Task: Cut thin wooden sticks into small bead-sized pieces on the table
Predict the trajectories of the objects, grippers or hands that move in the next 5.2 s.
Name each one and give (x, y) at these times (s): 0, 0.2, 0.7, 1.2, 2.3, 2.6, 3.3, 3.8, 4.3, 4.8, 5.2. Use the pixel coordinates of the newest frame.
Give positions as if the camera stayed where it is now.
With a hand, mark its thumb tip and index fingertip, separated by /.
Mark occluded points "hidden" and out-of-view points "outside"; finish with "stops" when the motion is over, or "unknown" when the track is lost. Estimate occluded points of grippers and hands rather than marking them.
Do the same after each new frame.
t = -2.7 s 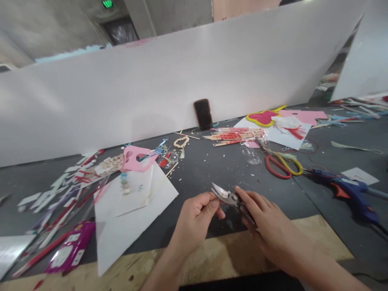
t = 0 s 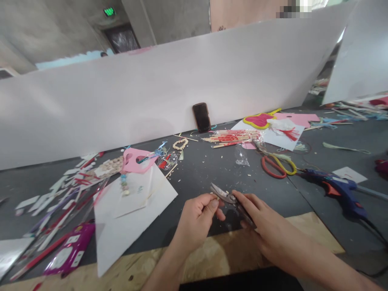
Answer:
left hand: (218, 198)/(224, 208) (217, 197)/(224, 205) (218, 197)/(225, 205) (220, 196)/(226, 206) (219, 200)/(227, 207) (221, 202)/(227, 212) (223, 202)/(229, 217) (219, 200)/(227, 204) (221, 203)/(227, 213) (220, 200)/(227, 206) (220, 198)/(226, 205)
right hand: (251, 219)/(233, 192) (247, 219)/(231, 194) (248, 221)/(231, 195) (249, 217)/(232, 190) (249, 215)/(235, 189) (247, 215)/(233, 189) (250, 218)/(233, 191) (251, 215)/(234, 187) (253, 220)/(234, 193) (250, 224)/(232, 197) (248, 231)/(232, 202)

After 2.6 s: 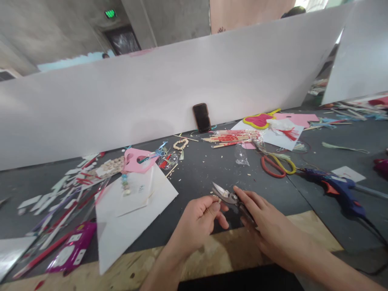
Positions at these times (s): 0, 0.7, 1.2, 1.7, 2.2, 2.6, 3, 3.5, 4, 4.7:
red-handled pruning shears: (233, 199) (234, 200) (235, 197) (234, 200) (235, 202) (236, 204) (234, 193) (242, 187) (307, 179) (330, 195)
thin wooden stick: (219, 201) (219, 203) (219, 197) (219, 201) (220, 197) (221, 195) (220, 194) (198, 198) (128, 257) (129, 259)
left hand: (221, 200)/(227, 210) (223, 201)/(229, 216) (220, 198)/(227, 202) (221, 201)/(227, 212) (220, 198)/(227, 205) (220, 197)/(226, 204) (221, 194)/(227, 200) (195, 199)/(199, 198) (169, 226)/(174, 217) (171, 224)/(178, 217)
right hand: (246, 214)/(233, 188) (249, 217)/(233, 189) (251, 214)/(234, 186) (253, 219)/(234, 192) (249, 222)/(232, 195) (247, 229)/(231, 200) (250, 210)/(235, 186) (263, 199)/(246, 181) (294, 186)/(290, 180) (308, 192)/(304, 189)

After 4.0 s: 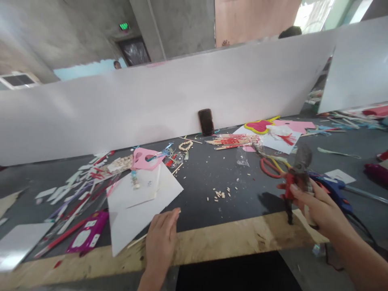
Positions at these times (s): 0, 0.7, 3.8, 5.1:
red-handled pruning shears: (299, 176) (318, 190) hidden (225, 173)
thin wooden stick: (139, 240) (139, 243) hidden (205, 175)
left hand: (175, 217)/(179, 210) (177, 215)/(183, 210) (172, 164)/(170, 154) (201, 179)/(206, 175)
right hand: (287, 183)/(285, 178) (299, 187)/(296, 186) unknown

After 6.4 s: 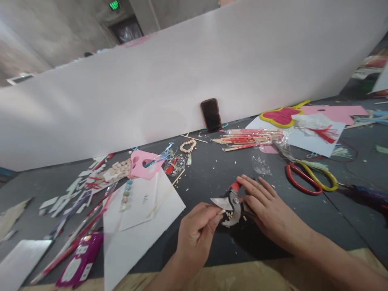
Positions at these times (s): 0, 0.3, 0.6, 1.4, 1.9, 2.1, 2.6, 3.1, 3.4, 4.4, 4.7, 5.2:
red-handled pruning shears: (234, 200) (238, 207) (237, 205) (237, 201) (238, 202) (239, 201) (239, 195) (237, 198) (236, 198) (281, 250) (284, 250) (273, 242)
thin wooden stick: (222, 212) (227, 220) (225, 218) (220, 214) (219, 215) (219, 214) (211, 202) (215, 210) (215, 211) (257, 262) (265, 265) (255, 254)
left hand: (218, 215)/(228, 216) (223, 220)/(234, 224) (221, 220)/(233, 219) (217, 216)/(225, 220) (217, 214)/(225, 221) (217, 215)/(225, 223) (208, 205)/(215, 201) (214, 209)/(220, 211) (216, 210)/(221, 214) (266, 265)/(272, 277) (277, 270)/(285, 269) (261, 256)/(268, 254)
right hand: (249, 205)/(241, 202) (254, 210)/(240, 205) (252, 205)/(240, 199) (253, 201)/(243, 197) (256, 201)/(246, 199) (255, 200)/(247, 200) (255, 199)/(244, 194) (249, 202)/(240, 197) (248, 203)/(242, 200) (301, 264)/(285, 225) (310, 269)/(285, 232) (300, 261)/(275, 223)

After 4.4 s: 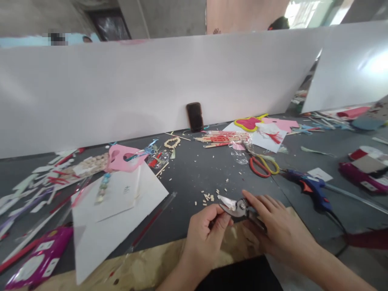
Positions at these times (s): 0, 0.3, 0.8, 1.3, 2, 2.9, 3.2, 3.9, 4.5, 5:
left hand: (229, 211)/(233, 220) (236, 213)/(241, 214) (227, 209)/(232, 210) (232, 210)/(236, 222) (228, 211)/(234, 217) (227, 210)/(233, 217) (229, 209)/(235, 220) (227, 209)/(233, 219) (224, 208)/(231, 215) (222, 206)/(229, 210)
right hand: (252, 215)/(244, 191) (258, 218)/(244, 197) (253, 216)/(238, 192) (256, 221)/(238, 194) (253, 221)/(236, 194) (252, 219)/(236, 193) (253, 221)/(236, 194) (252, 220)/(235, 193) (253, 224)/(232, 197) (248, 227)/(227, 204)

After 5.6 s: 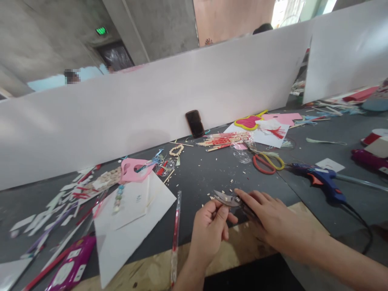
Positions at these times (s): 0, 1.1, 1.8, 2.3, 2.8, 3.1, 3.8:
red-handled pruning shears: (236, 201) (265, 169) (254, 176) (239, 203) (238, 208) stops
left hand: (227, 202)/(232, 207) (220, 208)/(222, 208) (216, 206)/(218, 203) (219, 200)/(222, 204) (227, 207)/(229, 217) (229, 210)/(232, 219) (228, 210)/(232, 215)
right hand: (259, 214)/(236, 191) (267, 177)/(258, 172) (251, 184)/(242, 173) (261, 214)/(240, 192) (263, 219)/(238, 196) (265, 221)/(237, 196) (261, 221)/(237, 195)

